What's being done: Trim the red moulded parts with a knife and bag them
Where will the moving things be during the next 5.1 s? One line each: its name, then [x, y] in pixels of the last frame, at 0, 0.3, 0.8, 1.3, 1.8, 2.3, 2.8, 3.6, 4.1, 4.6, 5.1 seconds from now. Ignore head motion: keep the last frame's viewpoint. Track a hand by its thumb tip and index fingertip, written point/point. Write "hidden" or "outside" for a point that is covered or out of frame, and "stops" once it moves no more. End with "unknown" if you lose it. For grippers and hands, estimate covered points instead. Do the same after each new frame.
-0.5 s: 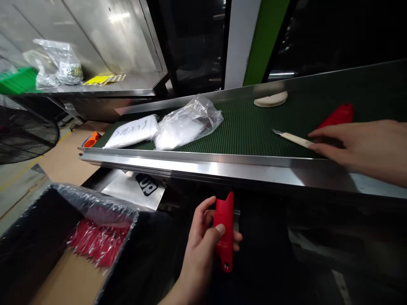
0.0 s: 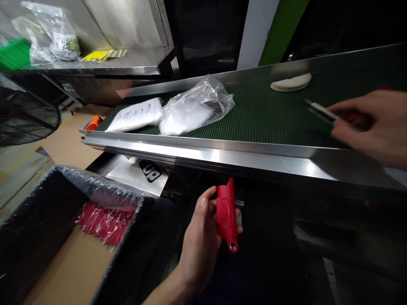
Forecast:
cream-handled trimming knife: [309, 153] [298, 170] [273, 209] [262, 212] [260, 215] [261, 217] [261, 218] [260, 240] [266, 262] [282, 266] [283, 222]
red moulded plastic part: [227, 216] [219, 217] [226, 239] [232, 248] [235, 252] [237, 253] [238, 256] [234, 251] [228, 239] [221, 225] [236, 254]
left hand: [204, 197]/[216, 190] [221, 201]/[214, 191] [232, 209]/[230, 209] [232, 216]/[240, 216] [232, 220]/[241, 222] [233, 220]/[244, 221] [234, 222]/[246, 225] [228, 211]/[242, 215] [225, 202]/[238, 203] [222, 193]/[226, 193] [259, 233]/[248, 222]

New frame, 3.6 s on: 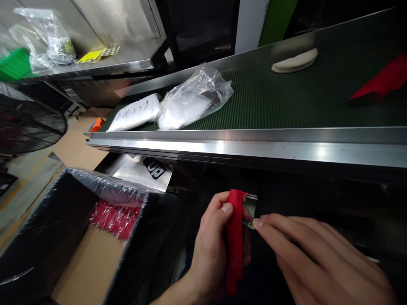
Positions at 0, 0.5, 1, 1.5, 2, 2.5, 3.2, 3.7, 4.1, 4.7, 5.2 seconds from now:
cream-handled trimming knife: [262, 229] [268, 251] [285, 254] [285, 209] [289, 207] [279, 214] [283, 216] [293, 219] [287, 217] [313, 195] [290, 219]
red moulded plastic part: [235, 241] [230, 229] [223, 214] [235, 243] [236, 245] [231, 246] [231, 249] [233, 260] [227, 268] [247, 286] [226, 259]
left hand: [228, 202]/[242, 205] [224, 192]/[238, 193] [220, 183]/[226, 184] [259, 222]/[248, 211] [260, 232]/[252, 218] [241, 220]/[256, 219] [244, 225]/[261, 224] [235, 221]/[268, 230] [228, 226]/[274, 254] [248, 255]/[296, 294] [228, 213]/[264, 222]
right hand: [288, 248]/[257, 230] [282, 274]/[252, 251] [300, 271]/[272, 261] [293, 226]/[268, 207] [296, 218]/[273, 199] [290, 233]/[266, 214] [291, 236]/[268, 217] [301, 239]/[276, 225] [298, 238]/[268, 225] [313, 213]/[299, 196] [304, 235]/[278, 222]

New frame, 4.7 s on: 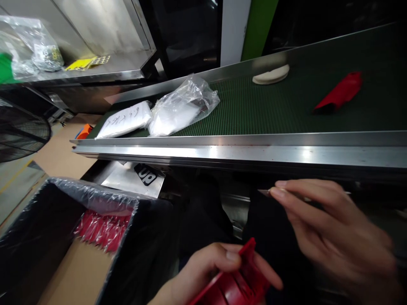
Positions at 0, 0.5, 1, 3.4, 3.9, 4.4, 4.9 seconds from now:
cream-handled trimming knife: [285, 193] [268, 216] [236, 250] hidden [255, 206] [248, 208] [250, 210]
red moulded plastic part: [234, 284] [214, 260] [209, 212] [269, 105] stops
red moulded plastic part: [340, 92] [340, 92] [340, 92] [216, 207] [230, 247] [227, 248] [227, 251]
left hand: [233, 252]/[273, 285] [215, 215]/[246, 220] [193, 183]/[211, 175] [223, 195]/[201, 162] [232, 218]/[238, 216] [220, 213]/[234, 215] [221, 216]/[235, 220]
right hand: [288, 210]/[271, 194] [280, 230]/[257, 219] [243, 258]/[219, 252] [279, 226]/[270, 212] [269, 220]/[252, 203] [264, 221]/[245, 205] [265, 227]/[246, 210]

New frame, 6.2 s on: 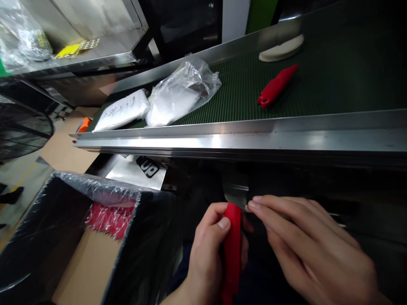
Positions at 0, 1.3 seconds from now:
cream-handled trimming knife: [256, 209] [255, 220]
right hand: [271, 226]/[251, 209] [273, 232]/[251, 219]

